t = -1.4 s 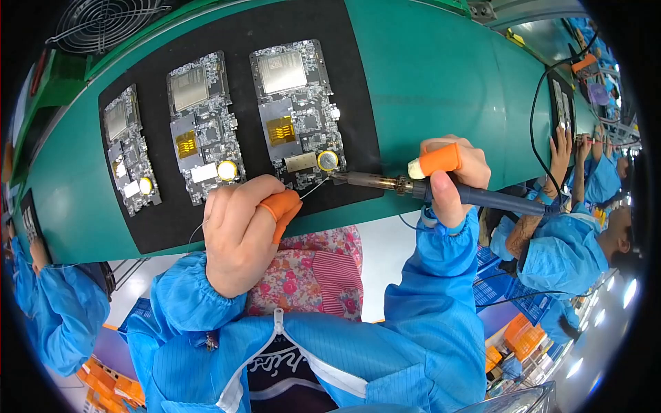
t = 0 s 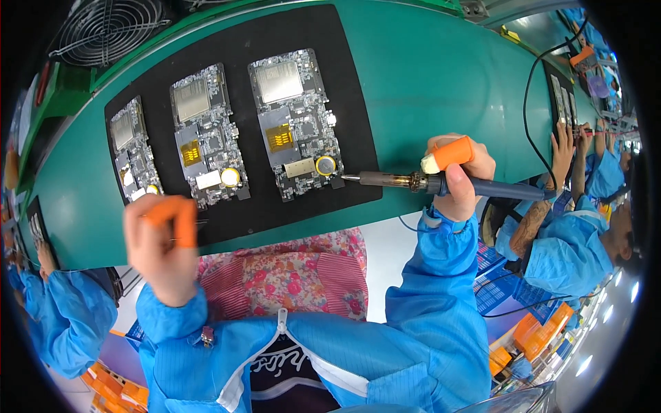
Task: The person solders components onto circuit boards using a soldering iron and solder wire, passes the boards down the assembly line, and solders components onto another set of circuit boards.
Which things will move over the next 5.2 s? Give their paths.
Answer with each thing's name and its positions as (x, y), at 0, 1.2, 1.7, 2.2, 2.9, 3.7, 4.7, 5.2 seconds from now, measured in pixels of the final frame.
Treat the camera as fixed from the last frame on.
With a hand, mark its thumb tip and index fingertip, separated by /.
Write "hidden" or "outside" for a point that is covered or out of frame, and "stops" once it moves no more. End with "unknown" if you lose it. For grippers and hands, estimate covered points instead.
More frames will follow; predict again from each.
blue-handled soldering iron: (446, 185) (523, 218) (387, 153) (298, 132) (295, 137) (292, 140) stops
left hand: (187, 208)/(175, 204) (396, 176)/(400, 124) (187, 226)/(180, 196) (150, 219)/(146, 204) (158, 210)/(155, 194) (161, 212)/(159, 197) (172, 211)/(170, 196) (174, 210)/(171, 195)
right hand: (450, 175)/(432, 157) (537, 207)/(532, 182) (333, 112)/(313, 116) (243, 110)/(236, 121) (243, 118)/(239, 130) (246, 124)/(236, 132) (241, 127)/(236, 137) (241, 125)/(236, 136)

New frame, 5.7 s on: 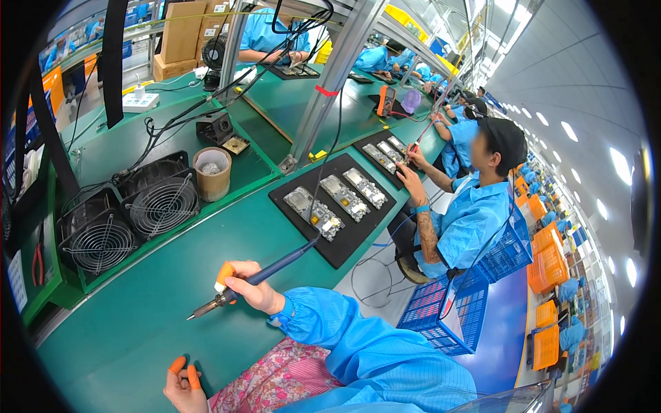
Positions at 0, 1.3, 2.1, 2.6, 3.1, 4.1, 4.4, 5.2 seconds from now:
blue-handled soldering iron: (251, 281) (251, 278) (250, 283) (251, 281) (250, 278) (295, 259) (289, 267) (255, 294)
black mat with three circuit boards: hidden hidden (85, 394) (79, 379) (100, 374) (205, 313) (205, 313) (198, 308)
left hand: (189, 369)/(182, 361) (157, 395)/(152, 389) outside outside outside (259, 342)/(277, 343) (185, 382)/(190, 379) (179, 392)/(165, 385)
right hand: (226, 281)/(223, 288) (243, 263)/(239, 272) (223, 285)/(220, 291) (222, 283)/(222, 291) (220, 282)/(219, 290) (265, 253)/(260, 260) (263, 261)/(256, 269) (223, 294)/(223, 300)

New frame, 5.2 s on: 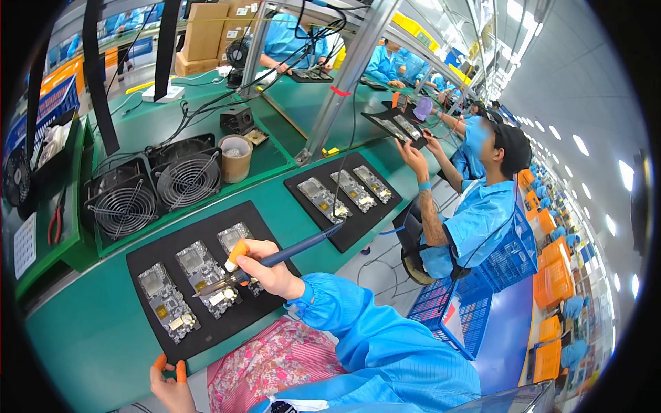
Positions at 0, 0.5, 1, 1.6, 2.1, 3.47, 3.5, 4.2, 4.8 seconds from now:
blue-handled soldering iron: (265, 262) (253, 273) (242, 277) (247, 292) (245, 296) (240, 299) stops
thin solder wire: hidden (134, 355) (167, 332) (198, 343) (196, 339) (193, 343) (193, 343) (195, 334) (193, 334)
black mat with three circuit boards: (210, 279) (205, 281) (196, 280) (191, 282) stops
left hand: (177, 366)/(164, 358) (139, 361)/(143, 353) (165, 348)/(165, 343) (196, 354)/(189, 350) (195, 349)/(188, 347) (193, 352)/(182, 344) (193, 351)/(181, 344) (195, 342)/(184, 338) (193, 344)/(182, 341)
right hand: (236, 260)/(235, 267) (221, 275)/(221, 281) (220, 275)/(218, 279) (230, 292)/(227, 289) (226, 299)/(226, 295) (224, 301)/(221, 297) stops

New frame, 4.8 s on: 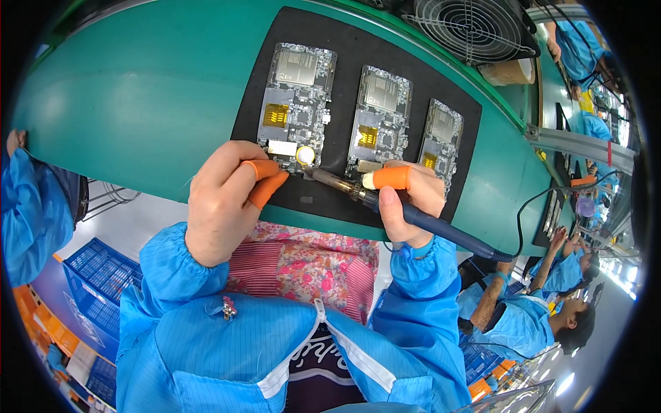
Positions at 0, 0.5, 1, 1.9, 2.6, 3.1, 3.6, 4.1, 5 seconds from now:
blue-handled soldering iron: (407, 212) (450, 219) (465, 221) (461, 224) (464, 225) (458, 225) (455, 225) (453, 227) (469, 214)
thin solder wire: (290, 172) (278, 171) (358, 198) (365, 192) (347, 186) (353, 194) (364, 190) (366, 189) (346, 195)
left hand: (274, 182)/(267, 170) (269, 173)/(270, 160) (340, 204)/(338, 196) (339, 199)/(342, 194) (340, 194)/(343, 178) (334, 199)/(343, 188) (344, 196)/(349, 185) (348, 193)/(350, 184) (318, 196)/(332, 187)
right hand: (379, 188)/(379, 179) (440, 199)/(433, 186) (463, 205)/(456, 192) (447, 207)/(445, 197) (453, 208)/(449, 198) (445, 206)/(441, 198) (440, 206)/(438, 198) (438, 207)/(437, 200) (474, 195)/(463, 186)

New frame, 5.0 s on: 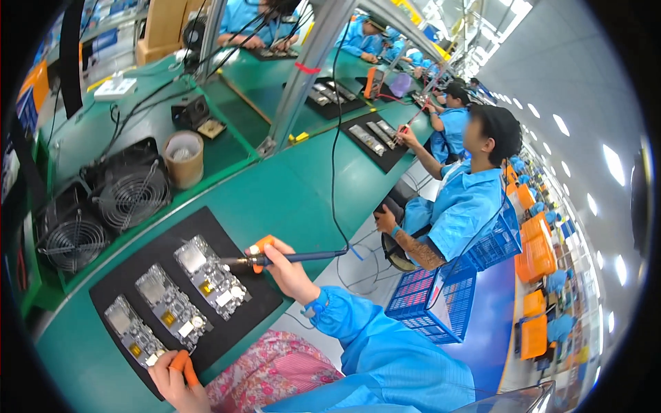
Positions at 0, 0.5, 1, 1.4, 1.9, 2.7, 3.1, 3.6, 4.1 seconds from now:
blue-handled soldering iron: (281, 258) (249, 279) (234, 263) (231, 268) (233, 269) (235, 268) (235, 269) (235, 267) (245, 268)
left hand: (183, 362)/(176, 354) (181, 365)/(178, 363) (181, 369)/(179, 371) (183, 364)/(175, 362) (188, 365)/(184, 363) (198, 361)/(195, 362) (200, 361)/(196, 362) (199, 363)/(195, 363) (199, 372)/(194, 371)
right hand: (265, 248)/(255, 253) (230, 269)/(220, 277) (205, 261)/(200, 271) (201, 269)/(197, 278) (206, 268)/(203, 278) (210, 266)/(207, 276) (210, 266)/(208, 277) (211, 264)/(208, 274) (215, 268)/(211, 277)

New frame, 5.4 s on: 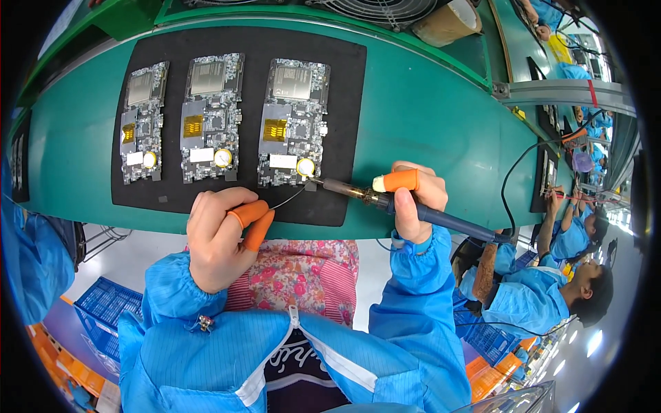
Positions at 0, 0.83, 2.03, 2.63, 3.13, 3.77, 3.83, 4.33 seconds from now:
blue-handled soldering iron: (411, 209) (411, 209) (408, 214) (404, 215) (418, 205) (423, 206) (430, 204) (501, 250)
thin solder wire: (279, 204) (282, 195) (281, 193) (288, 191) (230, 213) (275, 200) (279, 199) (307, 191)
black mat with three circuit boards: (229, 124) (229, 124) (229, 124) (229, 124) (229, 124) (242, 106) (258, 104) (467, 157)
left hand: (263, 214)/(258, 207) (266, 206)/(263, 198) (268, 204)/(264, 193) (275, 200)/(274, 191) (211, 177)/(206, 159) (132, 183)/(123, 164) (145, 180)/(138, 163) (388, 201)/(389, 163)
right hand: (397, 195)/(385, 180) (392, 192)/(383, 181) (391, 200)/(380, 183) (383, 200)/(374, 184) (408, 189)/(396, 177) (401, 176)/(391, 179) (414, 175)/(402, 176) (513, 233)/(504, 215)

